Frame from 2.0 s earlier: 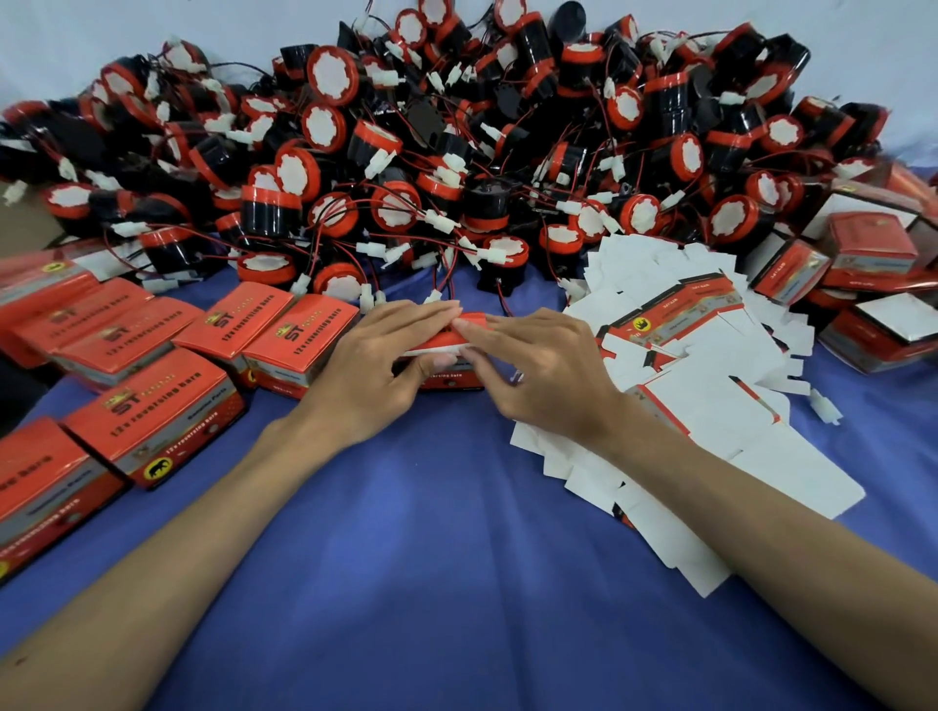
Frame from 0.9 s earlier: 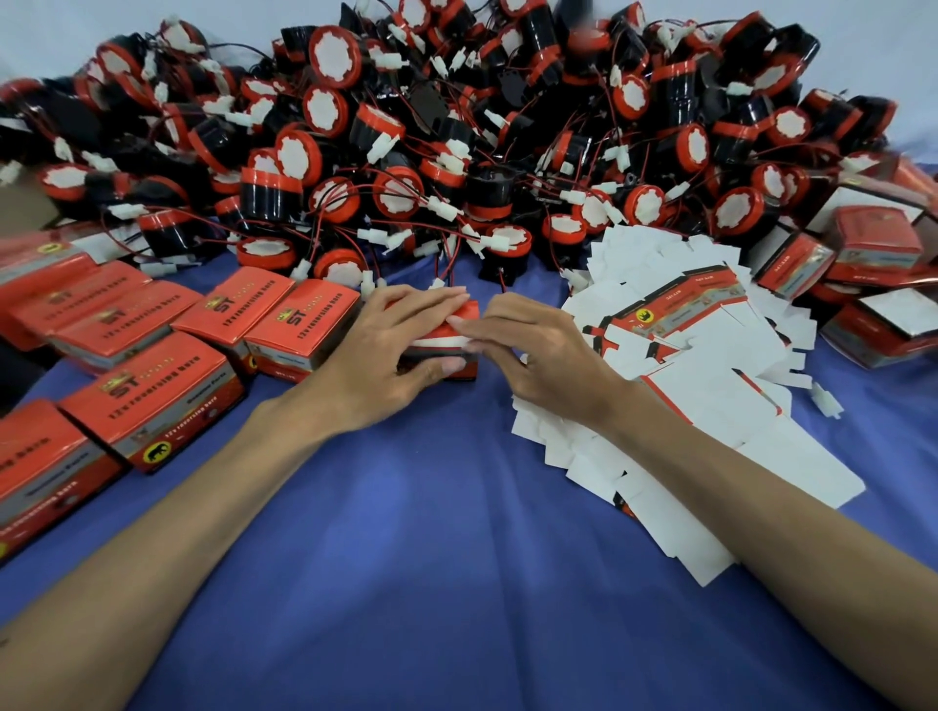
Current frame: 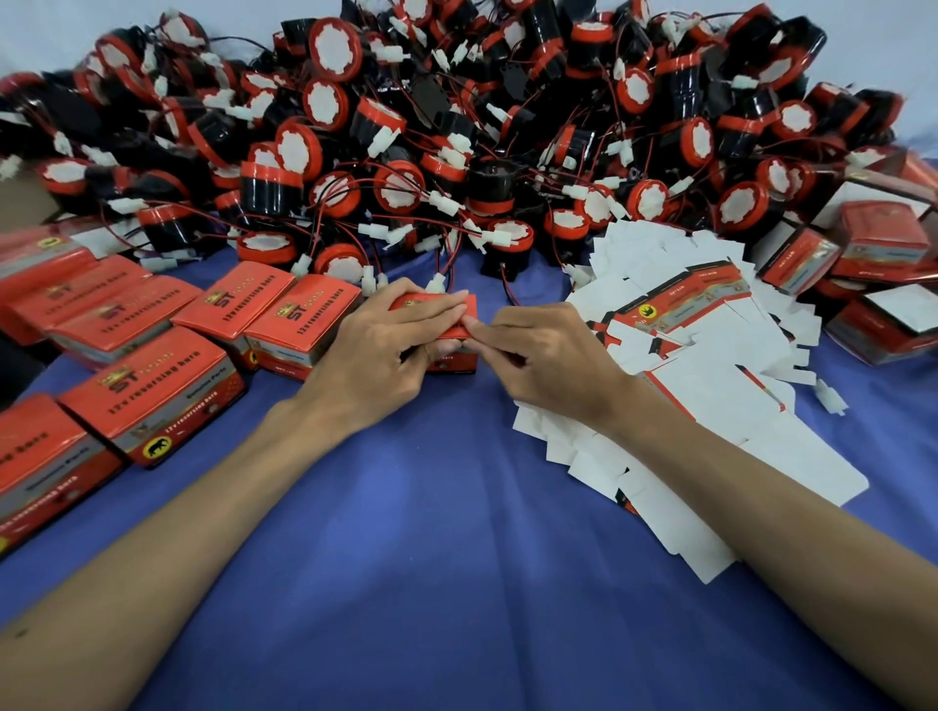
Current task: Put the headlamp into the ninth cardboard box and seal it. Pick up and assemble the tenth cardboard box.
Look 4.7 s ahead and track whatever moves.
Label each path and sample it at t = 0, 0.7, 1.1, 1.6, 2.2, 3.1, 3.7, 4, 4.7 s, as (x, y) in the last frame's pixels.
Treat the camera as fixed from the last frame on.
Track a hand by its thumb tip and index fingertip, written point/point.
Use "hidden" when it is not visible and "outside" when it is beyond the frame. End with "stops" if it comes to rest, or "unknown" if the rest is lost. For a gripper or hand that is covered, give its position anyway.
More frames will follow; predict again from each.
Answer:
red cardboard box: (437, 331) (446, 330) (408, 318) (350, 312) (347, 320) stops
red and white folding carton: hidden hidden hidden (635, 426) (660, 441) (508, 376) (516, 364) stops
left hand: (448, 338)/(457, 301) (459, 337)/(461, 296) (425, 319)/(435, 292) (405, 316)/(431, 307) (646, 418)/(568, 395) (448, 294)/(447, 282) (445, 289)/(484, 287) (453, 290)/(480, 285) (467, 312)/(467, 261)
right hand: (472, 332)/(468, 318) (483, 319)/(479, 327) (527, 303)/(538, 284) (532, 301)/(554, 302) (526, 285)/(545, 283) (539, 268)/(545, 303) (550, 257)/(551, 295) (555, 257)/(555, 293) (560, 256)/(565, 293)

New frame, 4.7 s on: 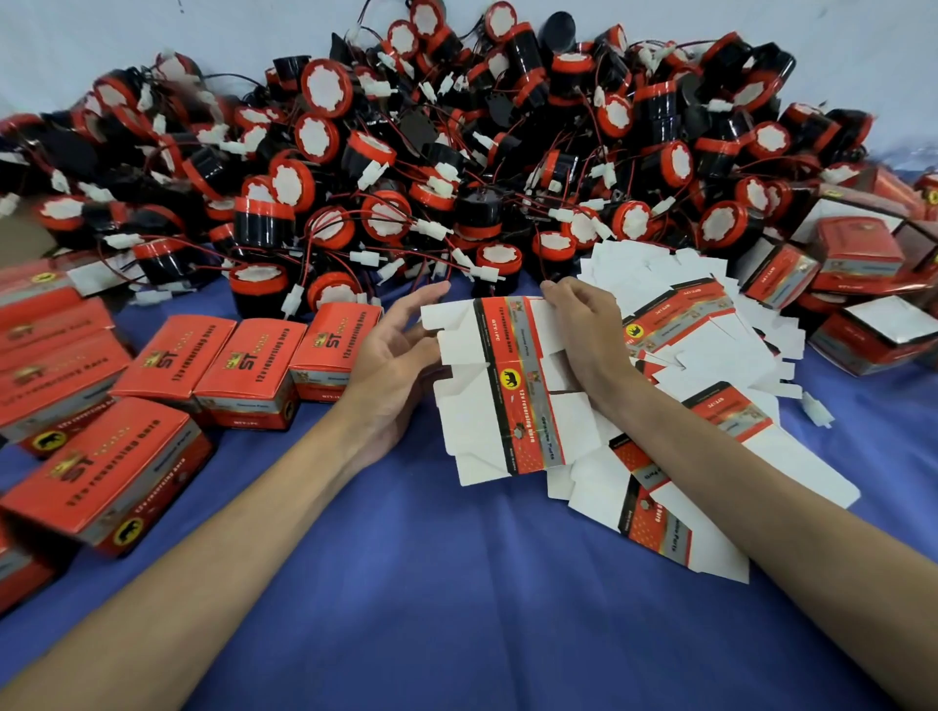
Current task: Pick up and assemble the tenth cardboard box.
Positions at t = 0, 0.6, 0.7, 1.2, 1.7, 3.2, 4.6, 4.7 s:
red and white folding carton: (514, 386) (519, 399) (520, 396) (520, 407) (467, 339) (489, 342) (491, 352) (486, 355)
left hand: (456, 338)/(456, 287) (467, 365)/(493, 314) (484, 371)/(491, 319) (502, 388)/(513, 370) (461, 347)/(468, 332) (467, 373)/(463, 268) (496, 347)/(473, 292) (497, 352)/(464, 302)
right hand: (546, 279)/(553, 314) (546, 279)/(551, 314) (545, 278)/(550, 313) (538, 284)/(550, 321) (497, 314)/(501, 251) (505, 349)/(472, 281) (503, 338)/(460, 295) (500, 339)/(459, 298)

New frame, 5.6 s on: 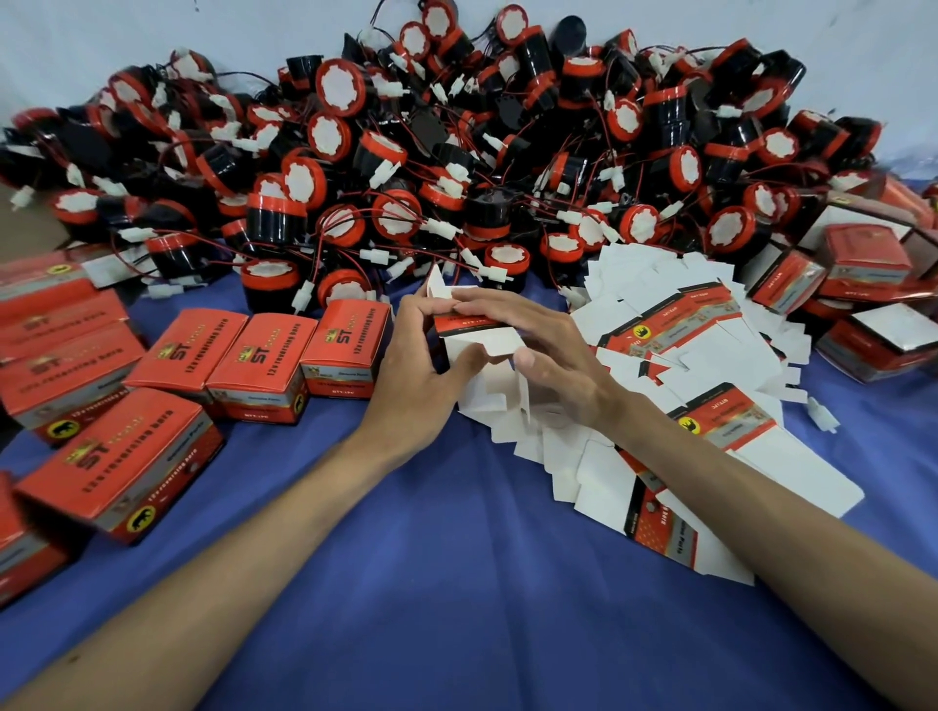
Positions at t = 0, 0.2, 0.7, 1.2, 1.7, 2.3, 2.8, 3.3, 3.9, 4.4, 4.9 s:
red and white folding carton: (478, 349) (477, 350) (471, 351) (474, 347) (485, 350) (450, 343) (451, 342) (456, 338) (453, 345) (458, 345) (463, 347)
left hand: (485, 341)/(458, 305) (483, 343)/(458, 305) (459, 349)/(461, 310) (464, 331)/(466, 298) (511, 370)/(438, 266) (465, 318)/(408, 266) (461, 320)/(410, 264) (479, 351)/(413, 265) (484, 355)/(415, 271) (492, 356)/(416, 264) (496, 374)/(434, 272)
right hand: (487, 331)/(460, 306) (487, 330)/(461, 306) (478, 352)/(460, 304) (495, 358)/(460, 302) (511, 362)/(461, 308) (454, 390)/(457, 280) (450, 370)/(457, 284) (464, 351)/(471, 277) (444, 387)/(460, 278) (490, 325)/(464, 297) (477, 347)/(460, 313)

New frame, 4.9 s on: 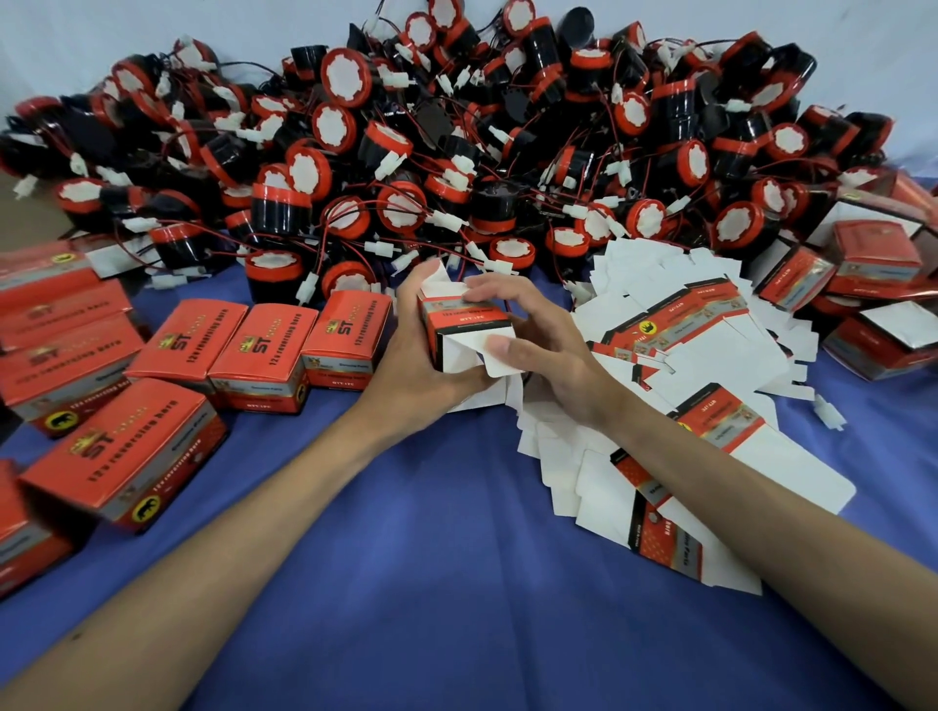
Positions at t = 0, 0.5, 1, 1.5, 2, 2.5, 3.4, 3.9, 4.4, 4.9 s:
red and white folding carton: (469, 340) (464, 339) (463, 338) (462, 339) (462, 340) (448, 339) (446, 335) (444, 336) (457, 339) (467, 333)
left hand: (501, 368)/(440, 265) (494, 362)/(440, 262) (492, 381)/(434, 261) (492, 358)/(437, 258) (485, 349)/(436, 261) (466, 324)/(420, 260) (460, 313)/(428, 262) (465, 314)/(435, 265) (453, 298)/(447, 275) (469, 327)/(451, 273)
right hand: (483, 341)/(466, 306) (472, 345)/(454, 303) (471, 338)/(454, 301) (478, 353)/(452, 308) (494, 373)/(449, 300) (468, 420)/(452, 287) (453, 358)/(471, 327) (457, 342)/(477, 347) (457, 349)/(473, 271) (473, 331)/(477, 274)

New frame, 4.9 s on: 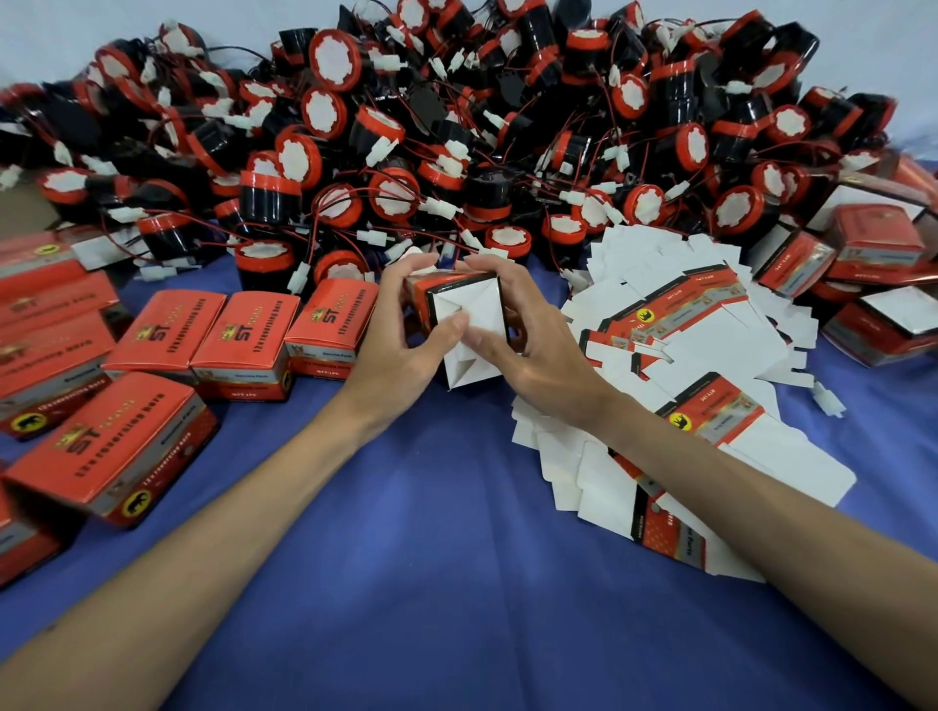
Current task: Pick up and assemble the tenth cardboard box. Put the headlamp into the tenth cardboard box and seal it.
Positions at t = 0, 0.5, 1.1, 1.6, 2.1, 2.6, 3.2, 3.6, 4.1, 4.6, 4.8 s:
red and white folding carton: (462, 323) (465, 325) (460, 321) (460, 322) (470, 331) (465, 323) (452, 322) (454, 316) (468, 320) (465, 316) (461, 271)
red and black headlamp: (507, 245) (507, 245) (507, 245) (507, 245) (507, 245) (507, 245) (507, 245) (501, 247) (519, 243) (554, 344) (545, 340)
left hand: (463, 316)/(444, 261) (462, 326)/(443, 271) (470, 307)/(435, 242) (470, 300)/(438, 251) (479, 312)/(458, 259) (469, 297)/(434, 244) (433, 308)/(436, 297) (434, 316)/(413, 238) (442, 319)/(467, 285) (485, 317)/(464, 257) (498, 359)/(469, 271)
right hand: (468, 320)/(471, 262) (468, 319)/(467, 262) (472, 325)/(479, 263) (474, 333)/(473, 278) (476, 338)/(464, 287) (464, 342)/(460, 299) (484, 357)/(460, 314) (491, 268)/(489, 252) (654, 82)/(610, 120) (615, 49)/(626, 114) (615, 45)/(597, 99)

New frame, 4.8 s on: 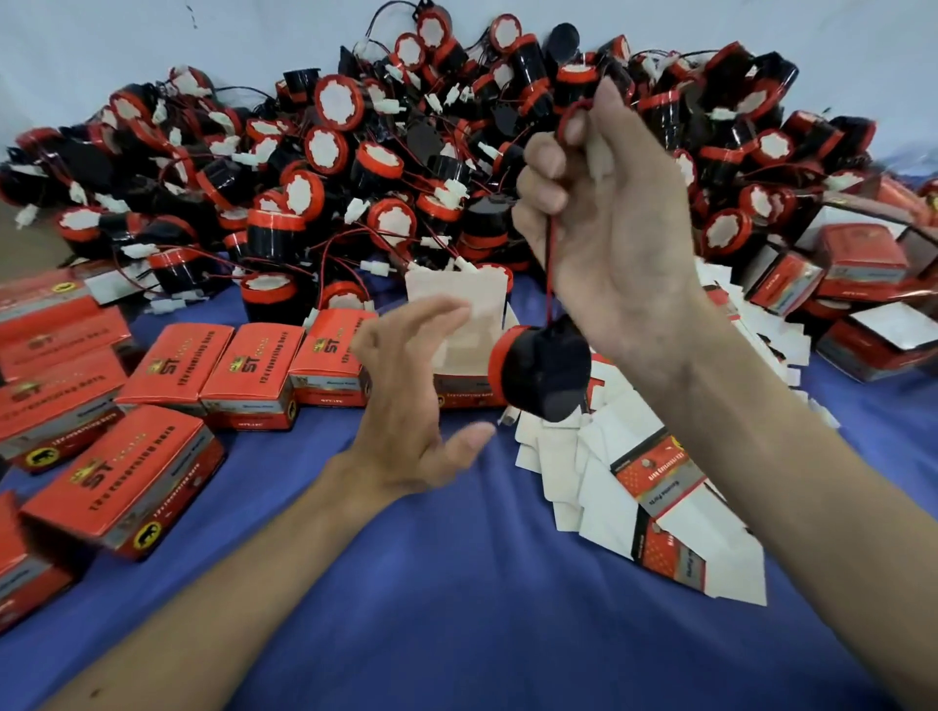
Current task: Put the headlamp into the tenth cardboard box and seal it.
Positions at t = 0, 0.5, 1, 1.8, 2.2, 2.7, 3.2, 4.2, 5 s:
red and white folding carton: (462, 349) (462, 349) (462, 349) (462, 349) (462, 349) (462, 349) (462, 349) (471, 363) (466, 369)
red and black headlamp: (539, 369) (468, 359) (456, 340) (488, 375) (479, 358) (470, 350) (469, 368) (434, 300) (467, 312)
left hand: (495, 389)/(465, 303) (498, 372)/(457, 313) (467, 339)/(438, 296) (504, 367)/(477, 344) (482, 355)/(467, 304) (469, 350)/(441, 303) (471, 369)/(452, 300) (488, 354)/(461, 297) (499, 361)/(433, 309)
right hand: (594, 99)/(578, 150) (509, 170)/(516, 229) (503, 249)/(552, 249) (469, 294)/(458, 307) (505, 387)/(440, 331) (501, 336)/(447, 327) (496, 337)/(436, 322) (447, 300)/(442, 257) (454, 343)/(455, 252)

